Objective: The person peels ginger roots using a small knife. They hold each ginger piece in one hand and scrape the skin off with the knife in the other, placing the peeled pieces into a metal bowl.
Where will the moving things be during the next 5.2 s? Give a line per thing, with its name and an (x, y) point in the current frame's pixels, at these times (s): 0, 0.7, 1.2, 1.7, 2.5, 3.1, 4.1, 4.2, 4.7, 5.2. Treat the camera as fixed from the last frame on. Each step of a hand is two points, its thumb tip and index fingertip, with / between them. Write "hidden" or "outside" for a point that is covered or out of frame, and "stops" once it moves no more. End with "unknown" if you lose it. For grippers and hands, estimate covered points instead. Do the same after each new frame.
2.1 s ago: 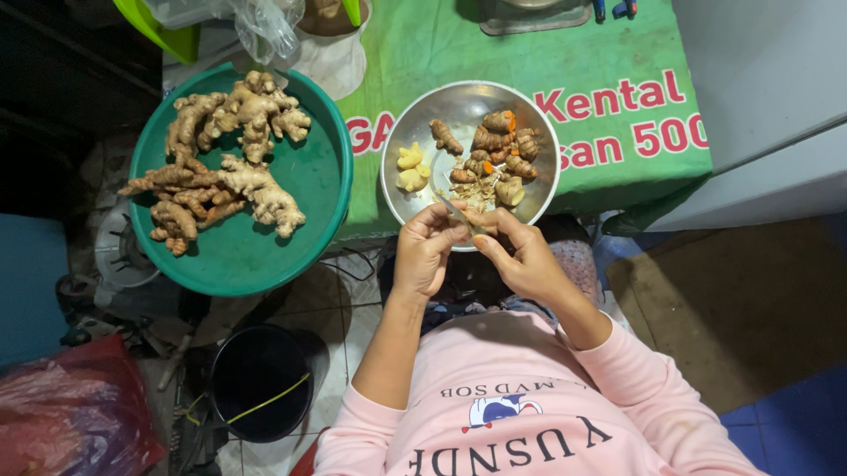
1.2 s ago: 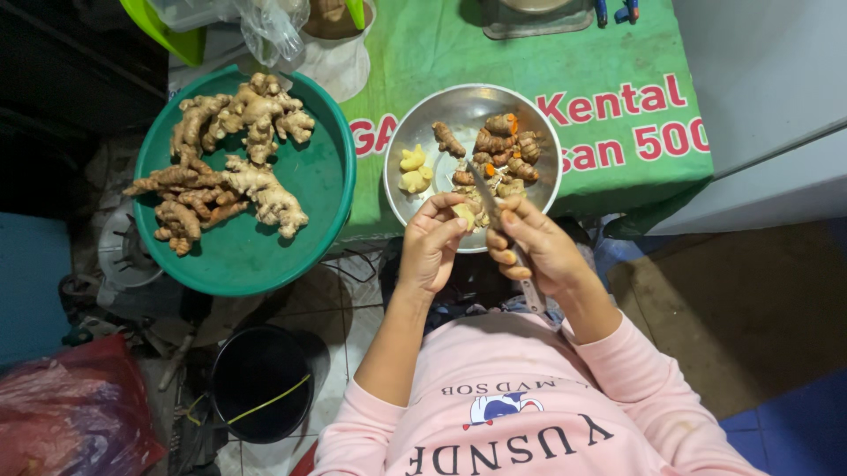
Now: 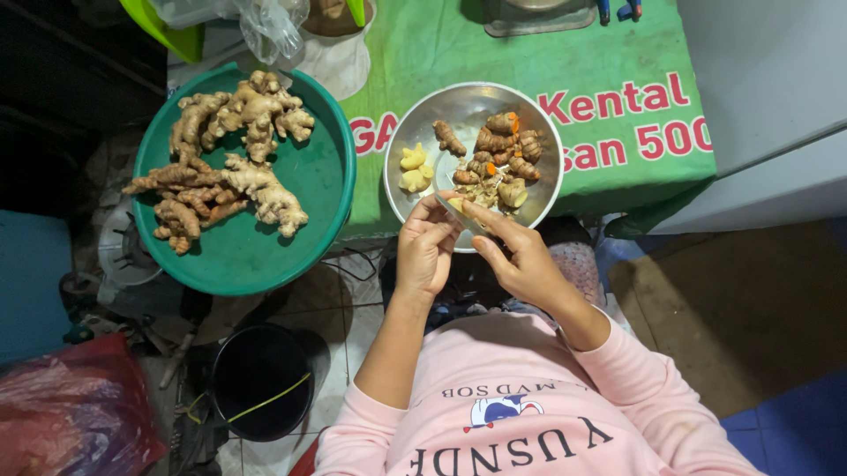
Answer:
small knife: (474, 227) (473, 222) (481, 224) (505, 225) (481, 226) (475, 225) (483, 233) (483, 234) stops
right hand: (475, 243)/(467, 204) (474, 235)/(471, 204) (479, 226)/(472, 204) (507, 208)/(495, 191) (485, 238)/(474, 201) (481, 245)/(472, 208) (492, 240)/(474, 220) (493, 245)/(473, 219) (493, 260)/(474, 223) (489, 259)/(472, 225)

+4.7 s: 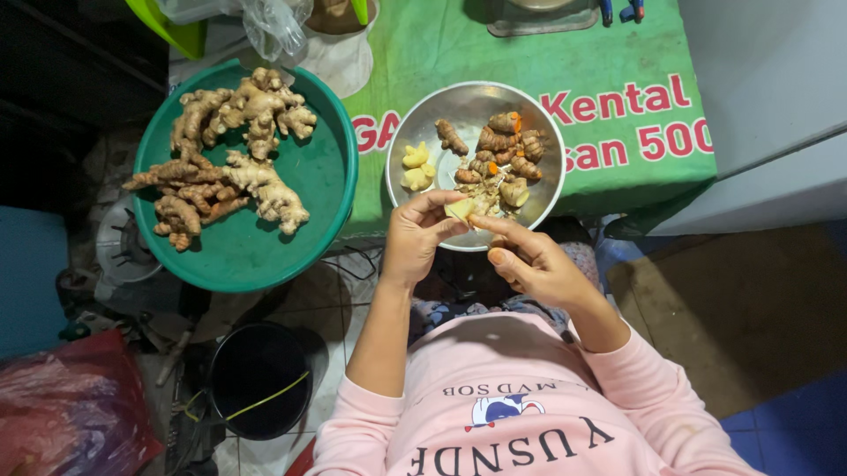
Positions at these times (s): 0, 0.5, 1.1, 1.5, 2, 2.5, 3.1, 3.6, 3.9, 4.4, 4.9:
small knife: (484, 235) (478, 235) (494, 246) (520, 218) (489, 230) (483, 231) (485, 229) (510, 241) (520, 218) (518, 210) (541, 211)
small peeled yellow ginger piece: (459, 209) (460, 209) (466, 212) (475, 202) (467, 199) (470, 205) (471, 202) (469, 200) (460, 200) (417, 186) (413, 161)
left hand: (462, 222)/(460, 198) (464, 223)/(460, 200) (463, 216)/(462, 199) (462, 215)/(465, 186) (461, 211)/(466, 190) (465, 222)/(469, 193) (470, 219)/(474, 191) (463, 210)/(467, 189) (454, 212)/(459, 189) (414, 195)/(415, 181) (416, 175)/(409, 162)
right hand: (494, 258)/(475, 221) (490, 257)/(473, 223) (498, 235)/(482, 211) (520, 200)/(505, 189) (494, 245)/(486, 204) (490, 253)/(478, 220) (489, 244)/(482, 211) (509, 225)/(488, 198) (525, 202)/(504, 185) (513, 190)/(504, 204) (515, 210)/(523, 184)

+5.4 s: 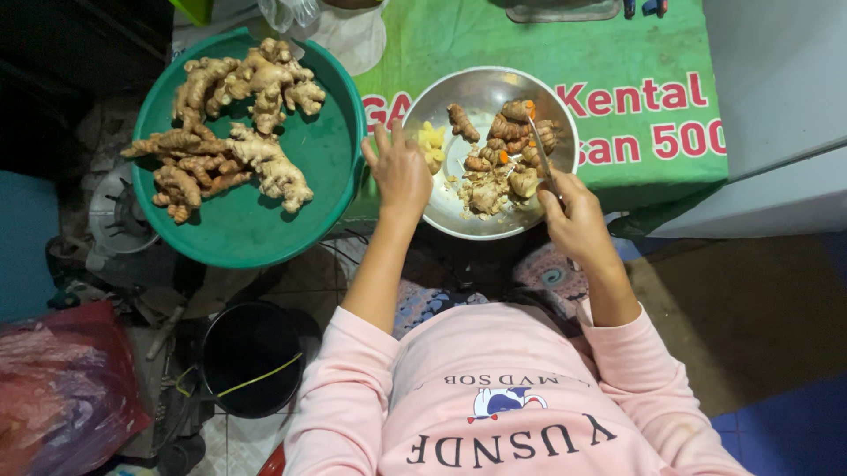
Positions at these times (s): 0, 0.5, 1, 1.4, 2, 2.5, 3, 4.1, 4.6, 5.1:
small knife: (551, 185) (572, 179) (574, 177) (573, 180) (536, 190) (537, 224) (502, 209) (500, 205) (500, 195) (498, 188)
round ginger chunk with cut end: (524, 184) (529, 184) (493, 156) (508, 152) stops
knobby tan ginger piece: (484, 197) (484, 197) (484, 197) (490, 192) (465, 177) (471, 172) (475, 175) (482, 185) (489, 188) (488, 195)
left hand: (413, 157)/(410, 149) (530, 201)/(533, 178) (498, 165)/(491, 146) (496, 195)/(496, 171) (465, 178)/(462, 161) (473, 180)/(468, 164) (478, 184)/(475, 166) (489, 191)/(487, 179) (494, 192)/(494, 181) (496, 199)/(498, 192)
right hand: (541, 193)/(541, 168) (555, 186)/(560, 162) (557, 185)/(559, 161) (553, 190)/(557, 163) (526, 199)/(527, 178) (530, 196)/(522, 175) (493, 212)/(502, 174) (499, 199)/(503, 182) (504, 202)/(506, 161) (501, 197)/(502, 178)

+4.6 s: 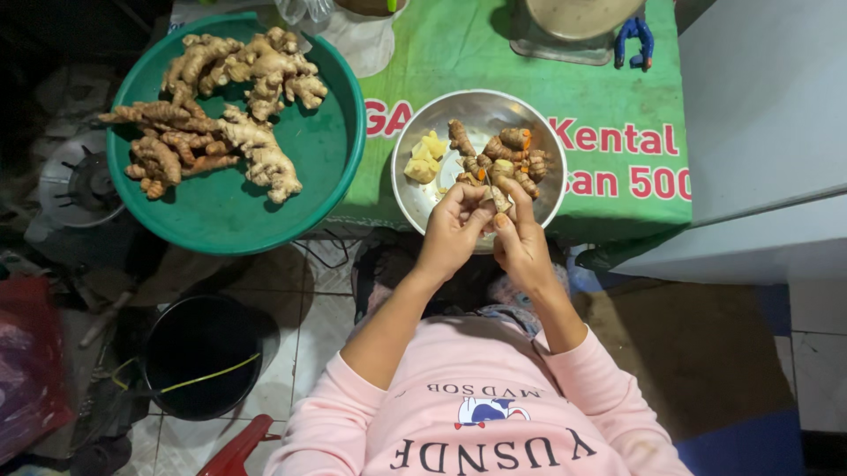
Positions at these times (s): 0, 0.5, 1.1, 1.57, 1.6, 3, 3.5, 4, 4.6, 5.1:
small knife: (498, 212) (496, 204) (498, 199) (521, 208) (521, 208) (491, 229) (485, 226) (490, 225) stops
knobby tan ginger piece: (492, 202) (489, 209) (486, 223) (488, 211) (488, 210) (473, 202) (474, 205) (474, 209) stops
left hand: (491, 208)/(491, 198) (491, 215)/(494, 209) (495, 224)/(498, 221) (478, 208)/(489, 196) (479, 208)/(488, 195) (465, 214)/(468, 187) (469, 215)/(474, 189) (474, 217)/(480, 193) (471, 218)/(477, 193) (474, 223)/(482, 199)
right hand: (502, 218)/(506, 180) (499, 213)/(500, 196) (501, 200)/(501, 214) (524, 186)/(518, 189) (525, 187)/(518, 188) (488, 243)/(491, 207) (490, 245)/(494, 207) (492, 240)/(490, 214) (490, 243)/(488, 211) (494, 246)/(495, 209)

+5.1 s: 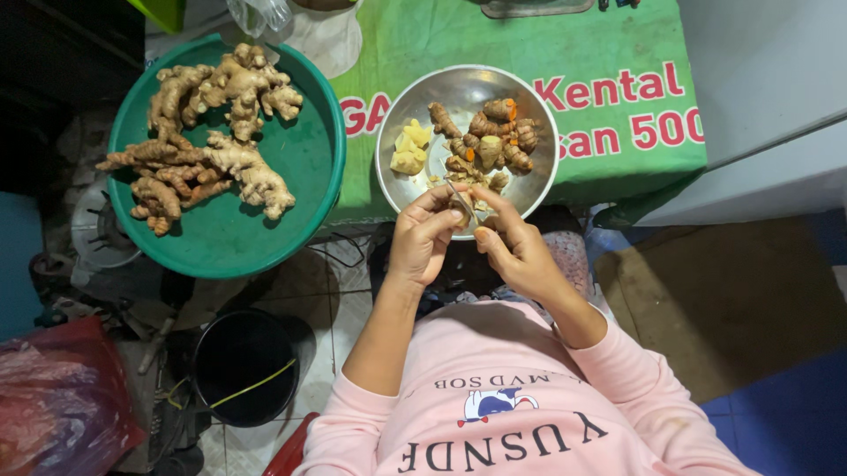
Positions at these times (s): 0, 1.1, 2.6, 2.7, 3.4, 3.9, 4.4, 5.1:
small knife: (475, 219) (510, 205) (459, 220) (459, 219) (459, 216) stops
left hand: (457, 213)/(463, 187) (446, 206)/(446, 183) (440, 210)/(438, 188) (441, 210)/(438, 188) (446, 213)/(444, 185) (452, 215)/(450, 192) stops
right hand: (480, 235)/(477, 195) (494, 193)/(490, 203) (463, 239)/(456, 199) (464, 236)/(458, 201) (464, 230)/(457, 196) (471, 223)/(469, 198) (467, 231)/(463, 201) (474, 231)/(468, 206)

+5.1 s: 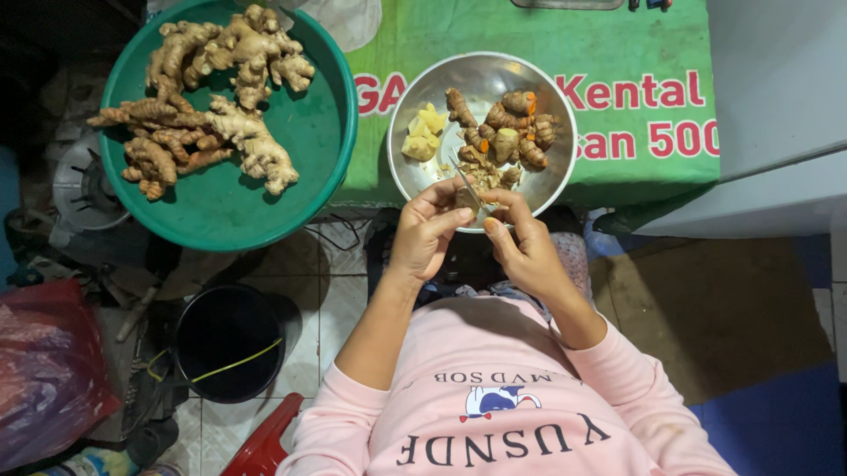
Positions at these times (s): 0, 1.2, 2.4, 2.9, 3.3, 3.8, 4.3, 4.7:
small knife: (480, 205) (506, 217) (497, 217) (509, 203) (503, 209) (476, 215) (474, 211) (475, 199)
right hand: (488, 223)/(484, 197) (504, 203)/(493, 184) (497, 211)/(491, 204) (517, 190)/(509, 199) (504, 201)/(489, 185) (478, 237)/(479, 187) (476, 228)/(478, 193) (478, 217)/(479, 195)

